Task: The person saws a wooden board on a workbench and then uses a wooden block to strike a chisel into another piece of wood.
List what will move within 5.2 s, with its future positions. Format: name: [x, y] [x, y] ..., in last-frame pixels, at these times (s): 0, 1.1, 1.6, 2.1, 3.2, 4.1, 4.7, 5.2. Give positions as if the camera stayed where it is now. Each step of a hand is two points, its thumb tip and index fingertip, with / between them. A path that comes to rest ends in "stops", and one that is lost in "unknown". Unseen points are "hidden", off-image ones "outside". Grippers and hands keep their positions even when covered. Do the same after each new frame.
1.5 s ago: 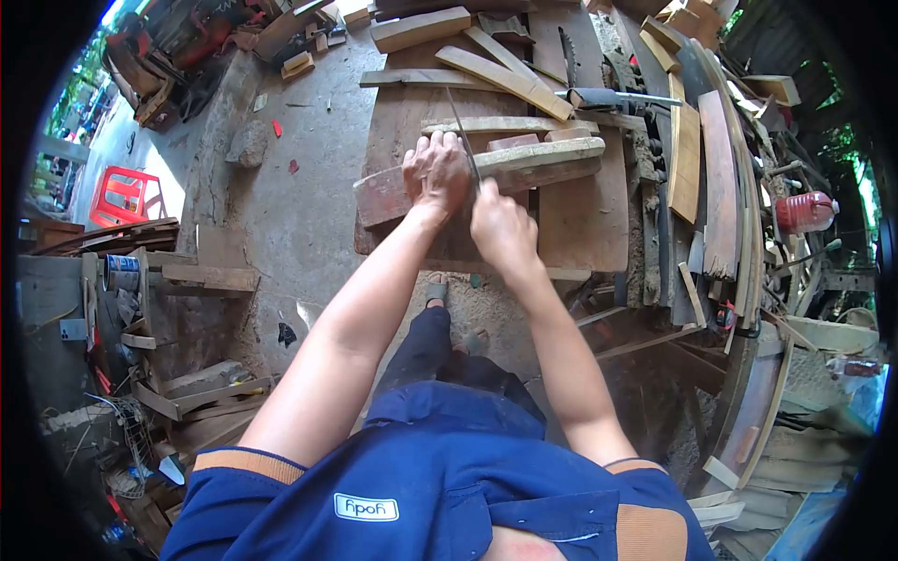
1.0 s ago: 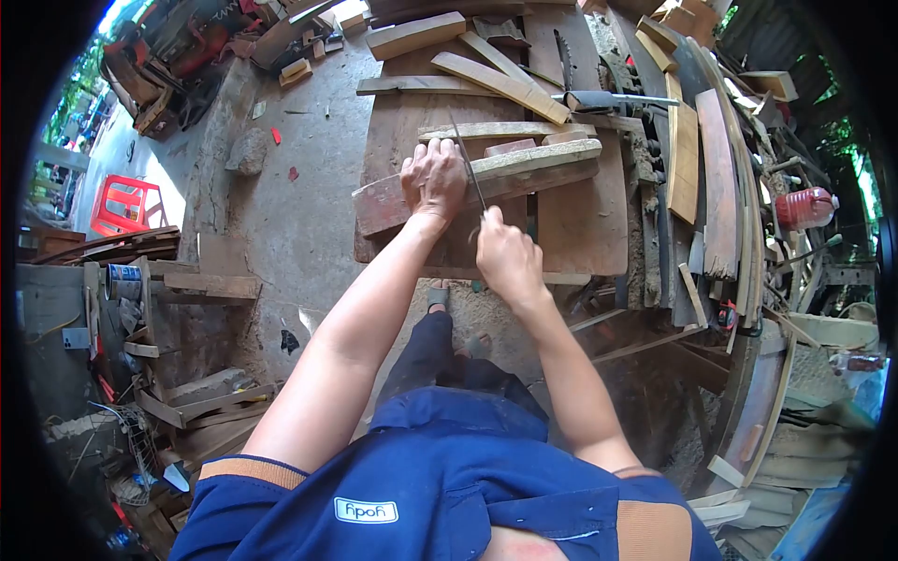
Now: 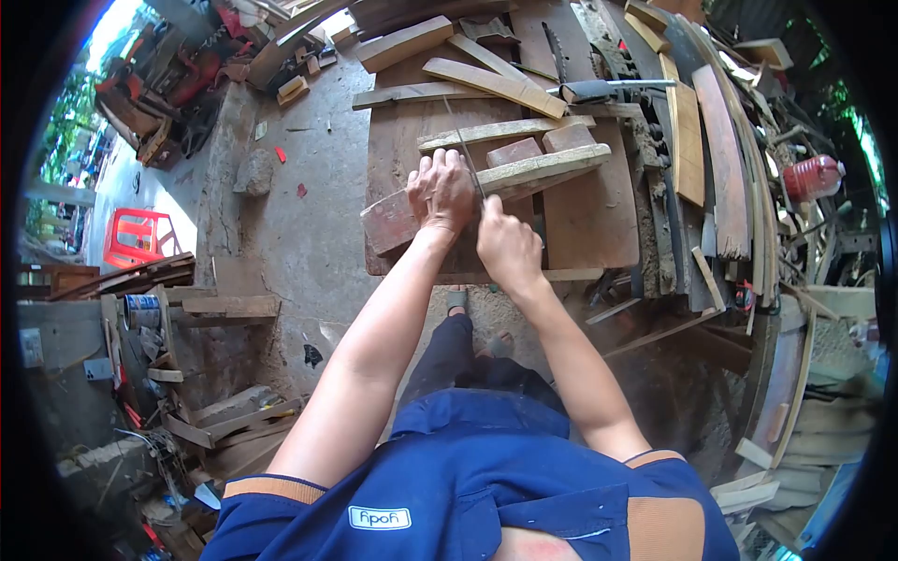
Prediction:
hand saw: [471, 168] [479, 169] [499, 218] [481, 179] [486, 185] [487, 187] [479, 166] [483, 172]
right hand: [491, 221]/[495, 217] [496, 216]/[499, 214] [513, 252]/[514, 250] [498, 219]/[501, 216] [502, 225]/[504, 222] [502, 229]/[504, 225] [500, 206]/[502, 206] [502, 214]/[504, 211]

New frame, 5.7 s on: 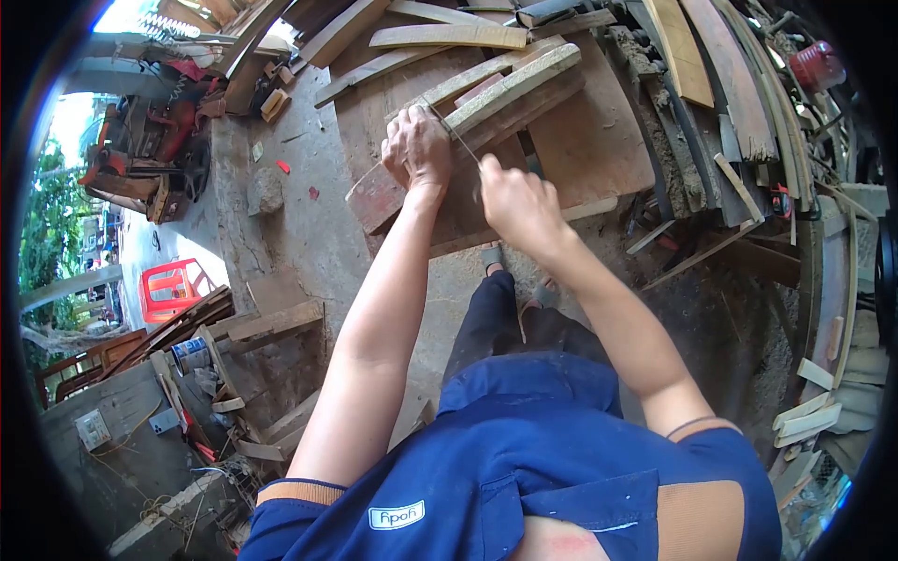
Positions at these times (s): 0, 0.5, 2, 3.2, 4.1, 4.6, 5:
hand saw: [464, 146] [439, 118] [445, 123] [446, 125] [442, 118] [434, 110] [475, 39]
pale narrow wooden board: [500, 95] [501, 92] [507, 102] [514, 115] [508, 103] [508, 98] [504, 107]
right hand: [488, 172]/[490, 168] [470, 148]/[473, 146] [474, 153]/[476, 149] [476, 163]/[481, 159] [474, 156]/[478, 154] [465, 146]/[469, 143] [477, 105]/[482, 103]

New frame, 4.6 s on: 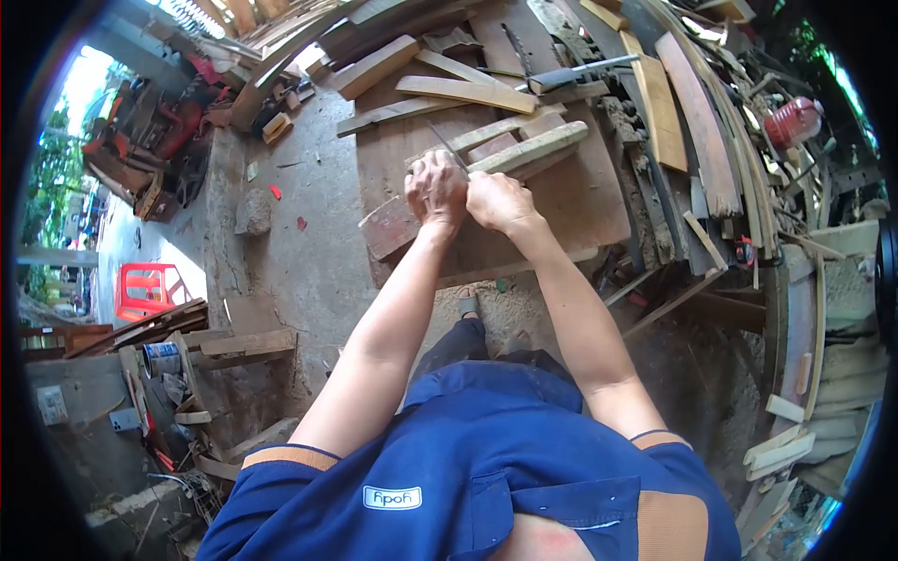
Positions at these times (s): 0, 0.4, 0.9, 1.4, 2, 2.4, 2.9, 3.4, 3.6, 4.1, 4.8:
hand saw: [455, 157] [503, 102] [548, 197] [590, 138] [543, 181] [538, 186] [525, 193] [510, 174] [543, 127] [600, 179] [563, 197]
pale narrow wooden board: [512, 156] [509, 163] [491, 120] [580, 187] [695, 118] [613, 73] [467, 68] [489, 63] stops
left hand: [450, 164]/[444, 164] [457, 165]/[448, 164] [455, 161]/[441, 157] [540, 182]/[540, 156] [513, 242]/[509, 214] [504, 231]/[497, 207] [491, 226]/[496, 206] [461, 227]/[464, 210] [505, 189]/[507, 176] [543, 211]/[552, 193] [523, 236]/[536, 229]
right hand: [478, 192]/[480, 190] [498, 158]/[500, 156] [533, 224]/[541, 213] [598, 176]/[591, 149] [699, 128]/[708, 115] [641, 117]/[645, 107] [525, 78]/[523, 64] [578, 96]/[580, 86] [601, 162]/[596, 160] [555, 206]/[552, 208] [601, 356]/[600, 354]

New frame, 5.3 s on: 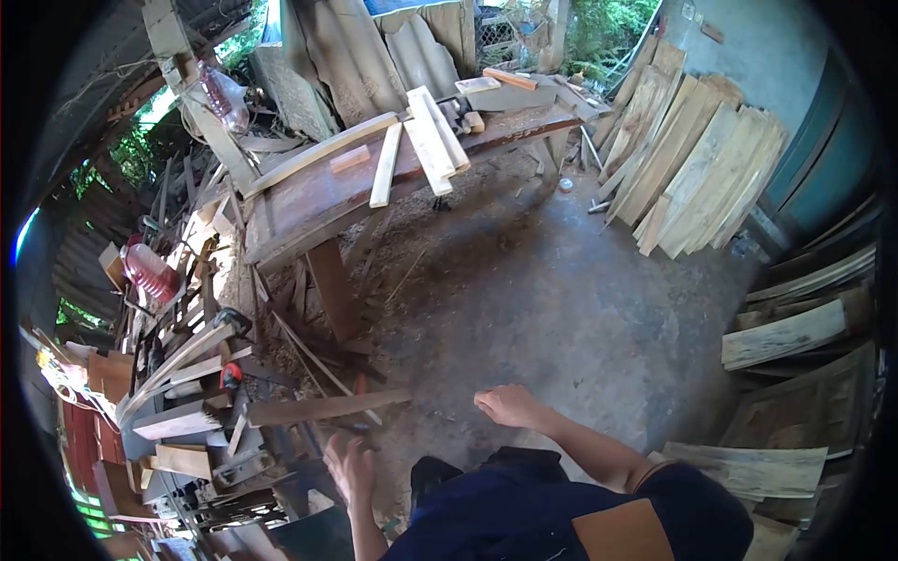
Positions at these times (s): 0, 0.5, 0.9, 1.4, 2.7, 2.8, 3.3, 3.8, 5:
long orange-brown wooden block: [509, 79] [509, 79] [509, 79] [509, 79] [504, 77] [504, 77] [504, 76] [505, 76] [505, 36]
dark-handled chisel: hidden hidden [456, 111] [456, 111] [468, 109] [476, 104] [485, 74] [483, 71] [506, 55]
left hand: [366, 459]/[356, 446] [393, 421]/[389, 423] [464, 219]/[461, 225] [496, 160]/[495, 164] [478, 110]/[473, 108] [479, 102]/[474, 102] [481, 67]/[478, 69] [482, 61]/[476, 62] [508, 53]/[505, 52]
right hand: [482, 409]/[483, 408] [553, 337]/[552, 338] [583, 303]/[583, 302] [591, 194]/[594, 197] [521, 86]/[520, 75] [521, 85]/[521, 75] [522, 85]/[522, 77] [523, 84]/[523, 77] [521, 45]/[520, 41]

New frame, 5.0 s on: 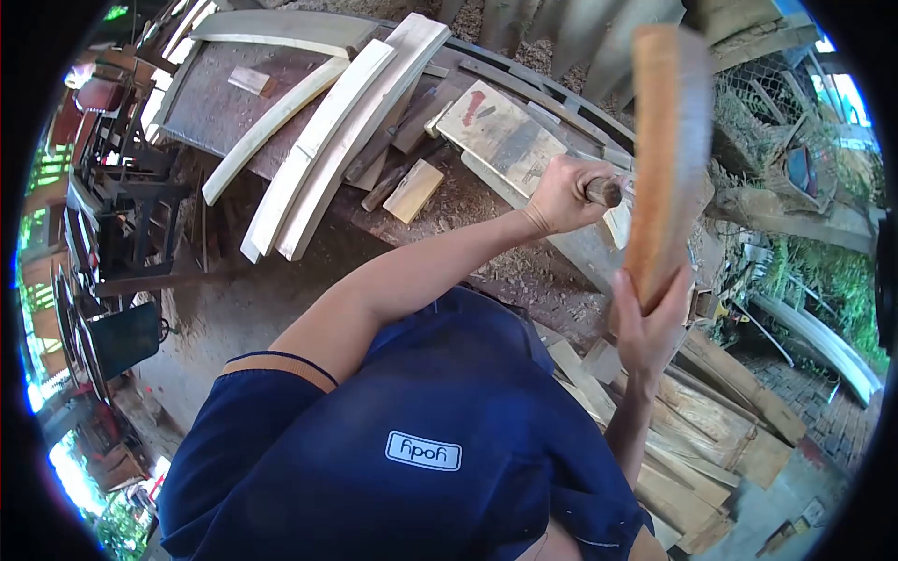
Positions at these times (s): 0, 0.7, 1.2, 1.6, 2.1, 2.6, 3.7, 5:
long orange-brown wooden block: [665, 175] [657, 212] [686, 178] [680, 164] [639, 184] [656, 164] [637, 192] [622, 109]
dark-handled chisel: [598, 192] [507, 96] [595, 144] [608, 147] [508, 88] [561, 110] [505, 100] [581, 125]
left hand: [611, 200]/[610, 186] [526, 55]/[518, 87] [616, 127]/[597, 145] [630, 148]/[616, 153] [524, 44]/[518, 76] [588, 91]/[569, 119] [502, 43]/[494, 74] [608, 116]/[590, 128]
right hand: [621, 272]/[661, 249] [599, 278]/[608, 248] [640, 237]/[662, 207] [636, 240]/[691, 204] [613, 242]/[656, 214] [625, 231]/[675, 195] [614, 242]/[658, 211] [615, 186]/[665, 129]

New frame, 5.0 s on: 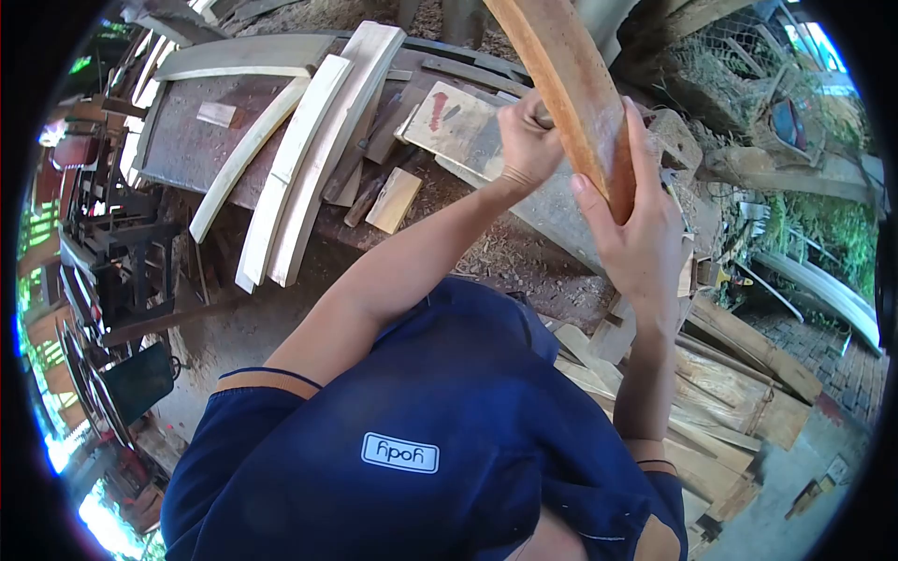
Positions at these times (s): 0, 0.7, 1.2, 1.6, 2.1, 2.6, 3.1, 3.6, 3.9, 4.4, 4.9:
long orange-brown wooden block: [578, 98] [607, 172] [616, 145] [603, 142] [589, 88] [625, 136] [617, 170] [669, 151] [598, 103] [616, 137] [624, 175]
dark-handled chisel: [542, 118] [467, 97] [478, 87] [483, 89] [540, 120] [469, 93] [506, 75] [551, 95] [549, 107] [492, 83] [539, 85]
left hand: [574, 100]/[556, 116] [468, 45]/[465, 81] [502, 55]/[494, 87] [511, 61]/[504, 92] [570, 108]/[553, 122] [478, 43]/[471, 75] [535, 43]/[519, 78] [590, 89]/[563, 104] [588, 111]/[580, 105] [522, 50]/[511, 79] [582, 81]/[550, 105]
right hand: [585, 180]/[633, 109] [595, 225]/[636, 184] [601, 202]/[643, 156] [594, 195]/[631, 148] [602, 173]/[651, 95] [610, 197]/[651, 148] [603, 225]/[645, 183] [653, 190]/[692, 143] [604, 169]/[654, 104] [600, 195]/[647, 150] [607, 226]/[652, 189]

